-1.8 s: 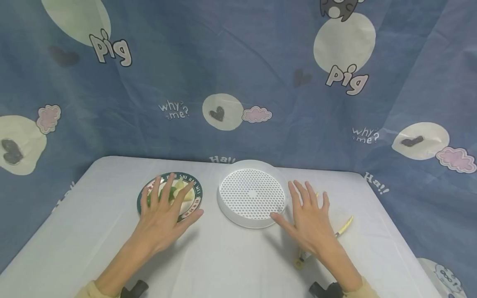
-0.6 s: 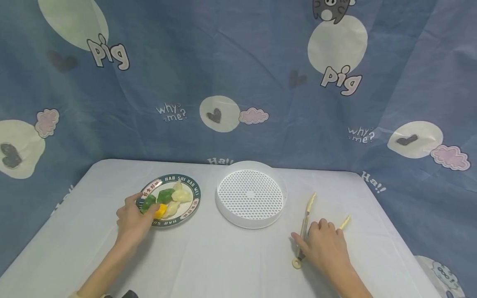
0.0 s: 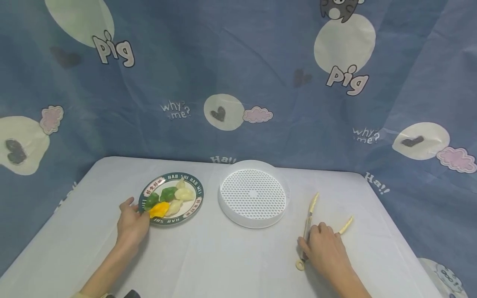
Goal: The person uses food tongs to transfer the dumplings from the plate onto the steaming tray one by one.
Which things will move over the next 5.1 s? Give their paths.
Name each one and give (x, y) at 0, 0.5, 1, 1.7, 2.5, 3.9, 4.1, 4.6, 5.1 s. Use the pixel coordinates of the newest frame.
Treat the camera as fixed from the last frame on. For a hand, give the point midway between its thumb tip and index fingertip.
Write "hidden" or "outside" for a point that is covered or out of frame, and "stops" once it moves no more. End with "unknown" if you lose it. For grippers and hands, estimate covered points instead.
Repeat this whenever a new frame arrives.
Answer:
yellow-tipped metal food tongs: (319, 231) (323, 230) (322, 231) (322, 230) (322, 229) (305, 211) (297, 210) (268, 208) (235, 210)
right hand: (298, 240) (305, 245) (313, 248) (321, 241) (318, 238) (303, 219) (294, 218) (265, 214) (234, 216)

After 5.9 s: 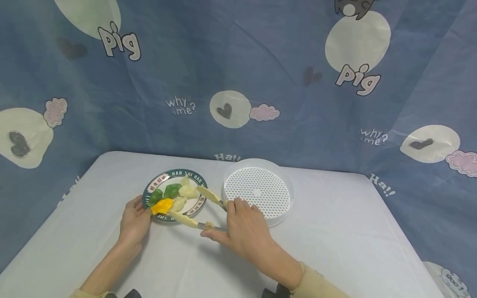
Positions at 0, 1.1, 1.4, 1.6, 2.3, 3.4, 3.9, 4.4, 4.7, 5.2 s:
yellow-tipped metal food tongs: (214, 215) (203, 212) (203, 213) (203, 213) (214, 209) (258, 189) (255, 191) (249, 194) (237, 199) (216, 204)
white dumpling: (178, 204) (178, 204) (179, 204) (179, 204) (191, 197) (236, 174) (244, 190) stops
right hand: (211, 225) (200, 221) (201, 221) (201, 222) (212, 217) (253, 195) (252, 197) (245, 200) (233, 204) (214, 211)

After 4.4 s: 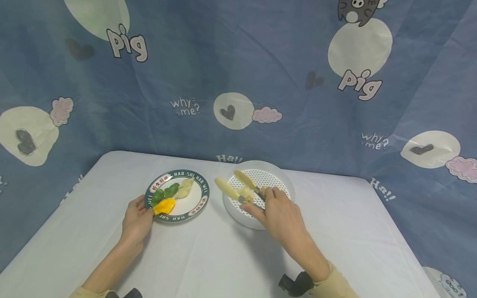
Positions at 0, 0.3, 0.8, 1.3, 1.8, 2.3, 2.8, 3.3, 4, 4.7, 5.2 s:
yellow-tipped metal food tongs: (251, 195) (239, 200) (218, 204) (204, 204) (202, 202) (204, 201) (204, 201) (210, 203) (227, 199) (249, 191) (257, 188)
white dumpling: (184, 191) (184, 191) (184, 191) (184, 191) (184, 191) (186, 188) (186, 189) (190, 191) (206, 183) (230, 174) (239, 171)
right hand: (247, 201) (235, 205) (216, 212) (203, 211) (200, 212) (201, 210) (201, 210) (208, 211) (224, 209) (245, 198) (253, 195)

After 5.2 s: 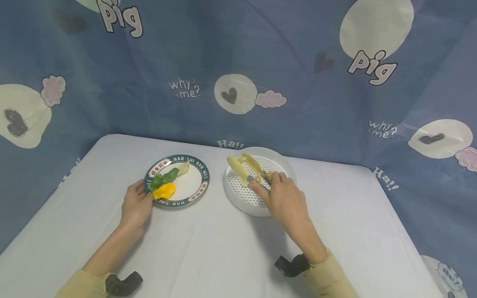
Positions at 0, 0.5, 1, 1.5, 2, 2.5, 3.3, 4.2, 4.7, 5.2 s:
yellow-tipped metal food tongs: (258, 177) (259, 175) (259, 175) (257, 176) (244, 179) (222, 188) (196, 198) (193, 200) (195, 199) (201, 196)
yellow dumpling: (165, 191) (165, 191) (165, 191) (165, 191) (165, 191) (165, 191) (165, 191) (166, 191) (169, 191) (177, 187)
right hand: (254, 184) (256, 183) (256, 182) (253, 180) (240, 187) (220, 196) (194, 206) (190, 207) (193, 206) (200, 204)

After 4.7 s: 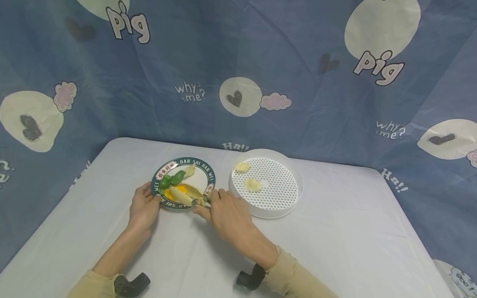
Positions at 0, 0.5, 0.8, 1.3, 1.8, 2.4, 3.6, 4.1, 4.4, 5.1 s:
yellow-tipped metal food tongs: (200, 201) (207, 198) (219, 193) (240, 184) (254, 179) (264, 177) (256, 181) (236, 185) (227, 188) (212, 185)
yellow dumpling: (175, 193) (183, 189) (195, 181) (217, 171) (230, 165) (241, 164) (244, 173) stops
right hand: (199, 207) (206, 206) (217, 200) (236, 192) (250, 190) (261, 188) (252, 188) (233, 194) (225, 196) (211, 193)

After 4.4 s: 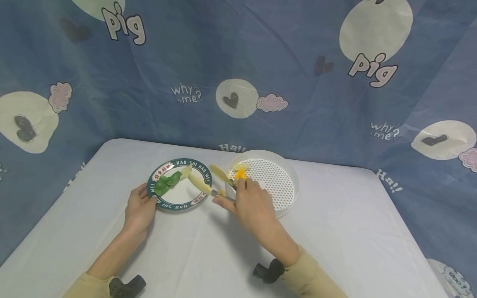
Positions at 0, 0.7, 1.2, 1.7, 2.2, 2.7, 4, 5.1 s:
yellow-tipped metal food tongs: (224, 189) (208, 186) (205, 182) (204, 181) (205, 181) (202, 181) (214, 178) (259, 171)
white dumpling: (186, 172) (186, 172) (186, 172) (186, 170) (186, 169) (183, 168) (196, 164) (241, 152)
right hand: (221, 197) (207, 194) (204, 191) (204, 189) (204, 188) (200, 188) (213, 186) (257, 181)

